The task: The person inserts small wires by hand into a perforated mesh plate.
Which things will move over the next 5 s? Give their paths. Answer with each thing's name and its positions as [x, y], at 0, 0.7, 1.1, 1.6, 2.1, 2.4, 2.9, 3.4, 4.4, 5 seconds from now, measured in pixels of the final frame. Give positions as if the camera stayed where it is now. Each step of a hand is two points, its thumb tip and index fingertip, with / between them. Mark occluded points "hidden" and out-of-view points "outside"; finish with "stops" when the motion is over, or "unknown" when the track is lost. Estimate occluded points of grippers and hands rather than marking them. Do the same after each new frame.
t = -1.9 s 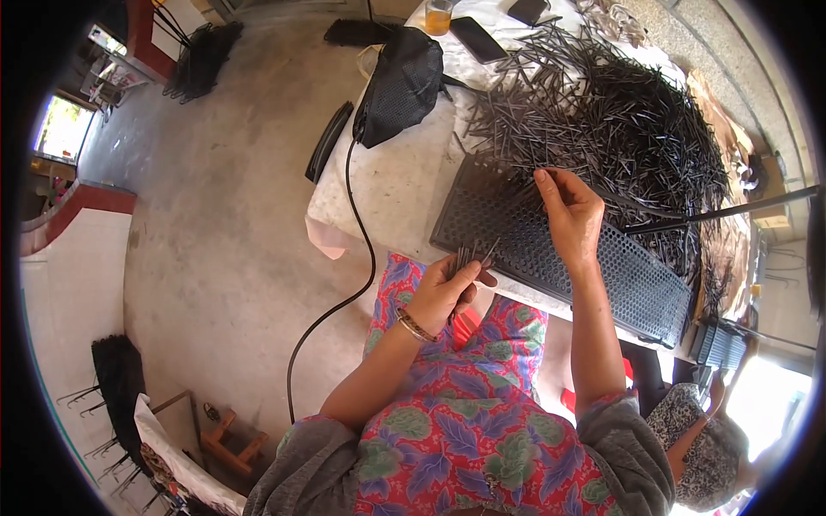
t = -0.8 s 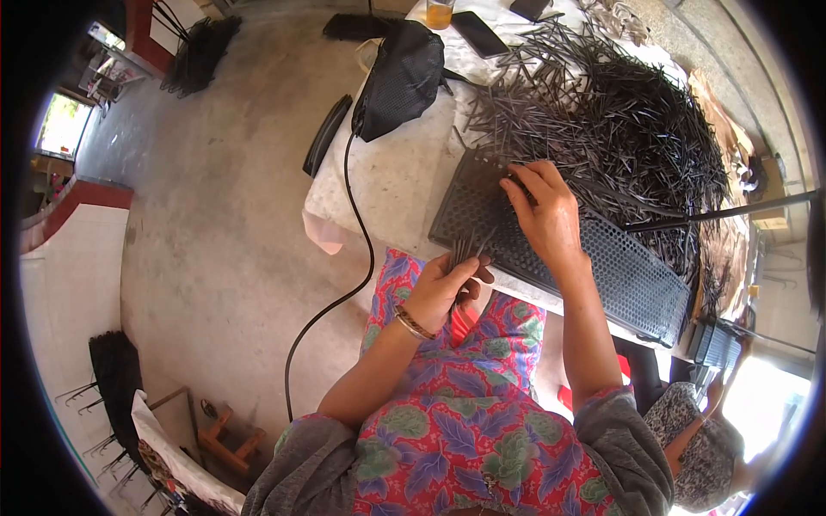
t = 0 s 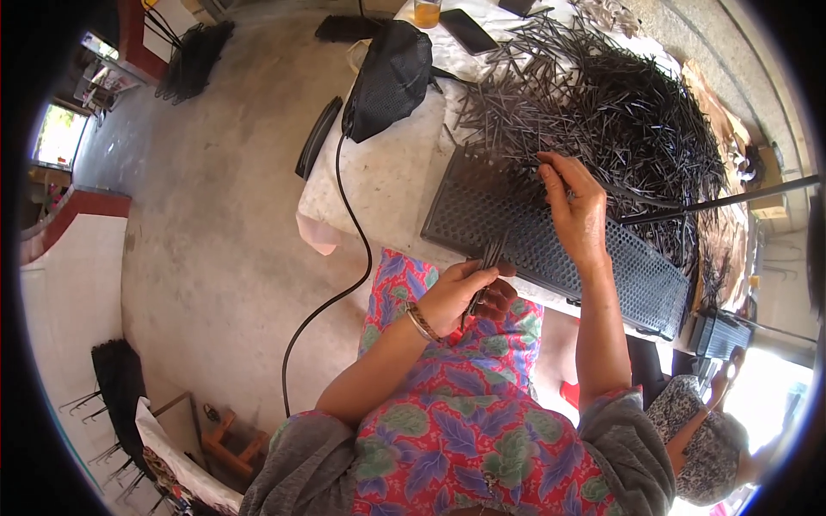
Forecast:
small bundle of dark wires: [489, 261] [493, 256] [506, 267] [500, 267] [496, 264] [496, 264] [509, 266] [499, 262] stops
left hand: [493, 269]/[509, 272] [497, 267]/[513, 265] [513, 276]/[525, 280] [505, 277]/[521, 280] [503, 276]/[518, 277] [503, 274]/[518, 277] [513, 278]/[529, 279] [508, 268]/[525, 272] [497, 272]/[514, 276] [499, 275]/[513, 279]
right hand: [547, 168]/[543, 155] [512, 225]/[511, 221] [556, 174]/[552, 165] [532, 186]/[534, 172] [532, 190]/[532, 180] [532, 195]/[531, 183] [521, 244]/[515, 243] [571, 186]/[566, 182] [564, 185]/[561, 176] [541, 199]/[542, 190]

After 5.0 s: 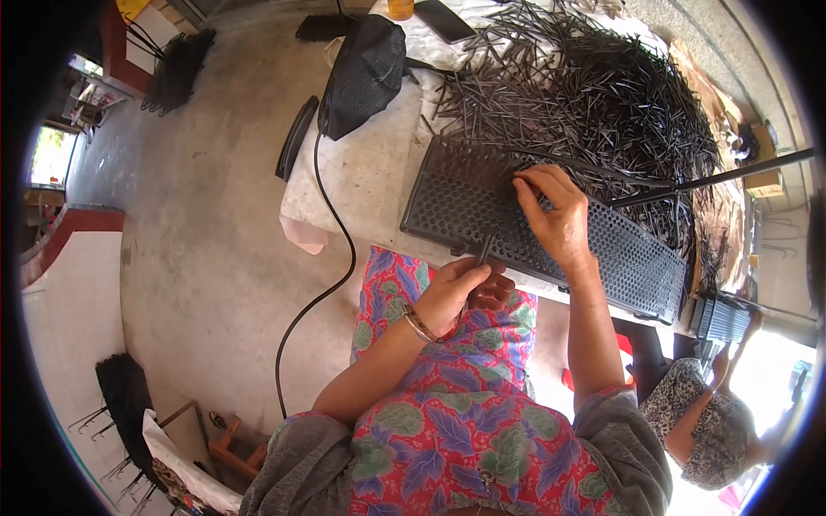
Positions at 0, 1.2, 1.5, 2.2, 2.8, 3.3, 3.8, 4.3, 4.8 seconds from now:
small bundle of dark wires: [484, 253] [491, 266] [493, 268] [490, 267] [490, 268] [488, 268] [486, 268] hidden hidden
left hand: [484, 266]/[499, 269] [502, 275]/[515, 274] [499, 277]/[513, 278] [496, 274]/[509, 276] [495, 276]/[508, 276] [494, 276]/[507, 275] [493, 274]/[508, 277] [507, 262]/[519, 267] [502, 260]/[502, 225]
right hand: [523, 185]/[523, 176] [556, 189]/[556, 180] [558, 184]/[563, 172] [555, 187]/[556, 176] [563, 186]/[560, 178] [553, 196]/[553, 188] [541, 201]/[544, 189] [502, 249]/[502, 236] [587, 195]/[583, 189]

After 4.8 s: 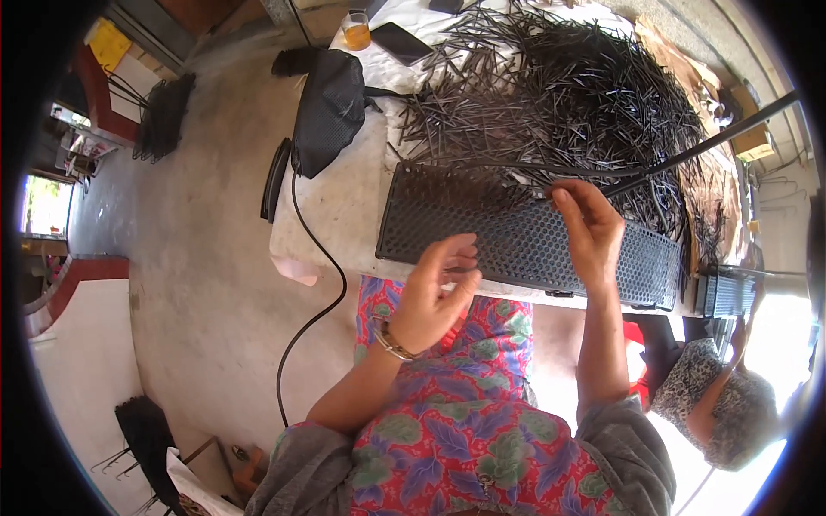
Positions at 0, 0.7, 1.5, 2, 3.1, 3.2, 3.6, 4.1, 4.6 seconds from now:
left hand: [475, 275]/[471, 240] [408, 128]/[395, 119] [395, 97]/[396, 96] [444, 100]/[434, 100] [488, 167]/[472, 112] [476, 179]/[469, 112] [480, 165]/[467, 127] [479, 147]/[467, 131] [488, 84]/[488, 88]
right hand: [553, 197]/[549, 192] [524, 202]/[523, 190] [511, 217]/[503, 195] [514, 214]/[506, 193] [517, 239]/[519, 221] [518, 239]/[520, 221] [517, 245]/[518, 227] stops

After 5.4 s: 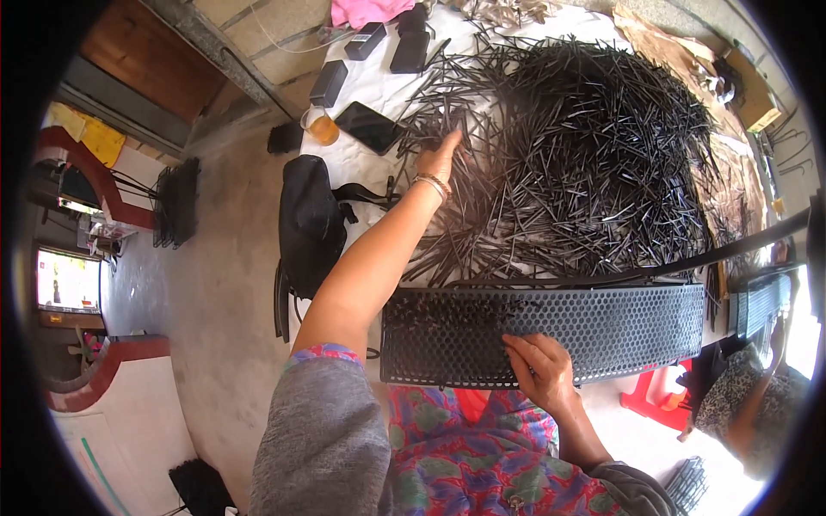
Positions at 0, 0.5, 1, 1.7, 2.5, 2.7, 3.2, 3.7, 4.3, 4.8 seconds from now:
thick bundle of dark wires: hidden hidden [469, 174] [481, 174] [461, 162] [451, 166] [456, 339] [451, 406] [474, 440] [487, 410]
left hand: [459, 131]/[454, 152] [491, 164]/[476, 151] [493, 185]/[484, 169] [505, 188]/[494, 175] [477, 176]/[461, 170] [471, 162]/[457, 160] [464, 311]/[456, 270] [469, 409]/[473, 404] [488, 456]/[501, 439] [505, 412]/[516, 410]
right hand: [511, 351]/[510, 338] [512, 351]/[511, 337] [510, 352]/[509, 338] [509, 352]/[507, 338] [509, 349]/[509, 336] [506, 354]/[506, 341] [541, 327]/[494, 294] [500, 397]/[471, 387] [513, 400]/[506, 393] [551, 297]/[559, 278]

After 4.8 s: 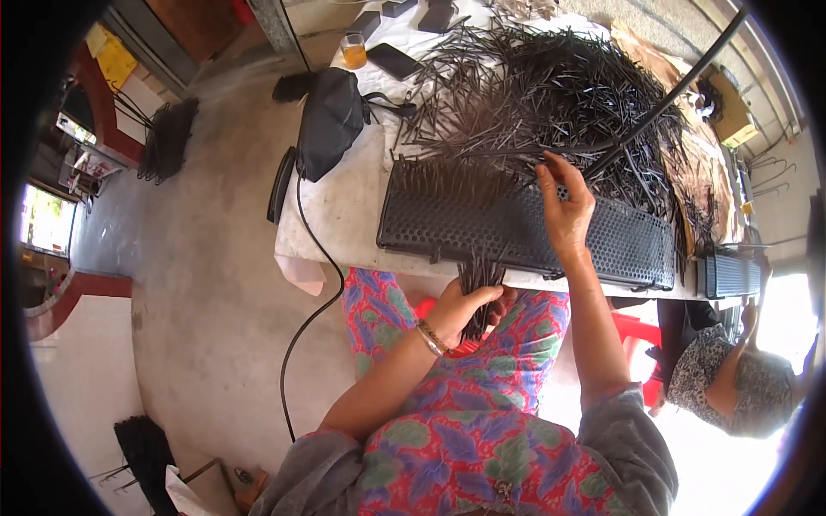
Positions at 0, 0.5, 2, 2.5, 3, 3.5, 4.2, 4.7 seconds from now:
thick bundle of dark wires: [479, 289] [473, 284] [483, 274] [483, 271] [480, 273] stops
right hand: [542, 170]/[548, 155] [525, 182]/[527, 171] [507, 249]/[508, 250] [551, 172]/[554, 159] [533, 181]/[533, 165] [519, 212]/[520, 197] [536, 165]/[534, 159] [537, 168]/[537, 159]

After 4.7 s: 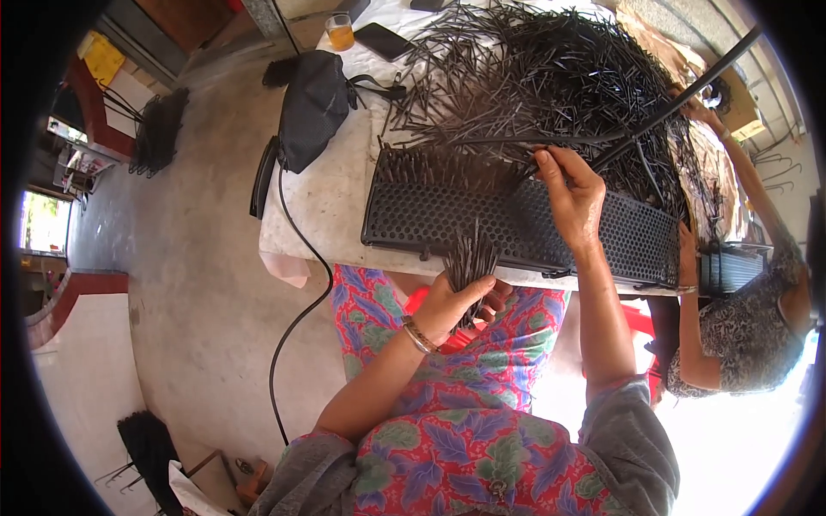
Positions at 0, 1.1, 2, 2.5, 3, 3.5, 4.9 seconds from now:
thick bundle of dark wires: [470, 271] [467, 270] [470, 267] [465, 264] [460, 267] [457, 266] [413, 259]
left hand: [490, 276]/[500, 286] [490, 283]/[494, 284] [490, 280]/[499, 283] [487, 273]/[495, 272] [484, 278]/[490, 279] [480, 281]/[487, 280] [436, 270]/[442, 267]
right hand: [539, 160]/[539, 150] [515, 184]/[517, 168] [517, 176]/[518, 162] [500, 238]/[501, 225] [543, 163]/[542, 150] [513, 181]/[510, 162] [518, 183]/[513, 168]

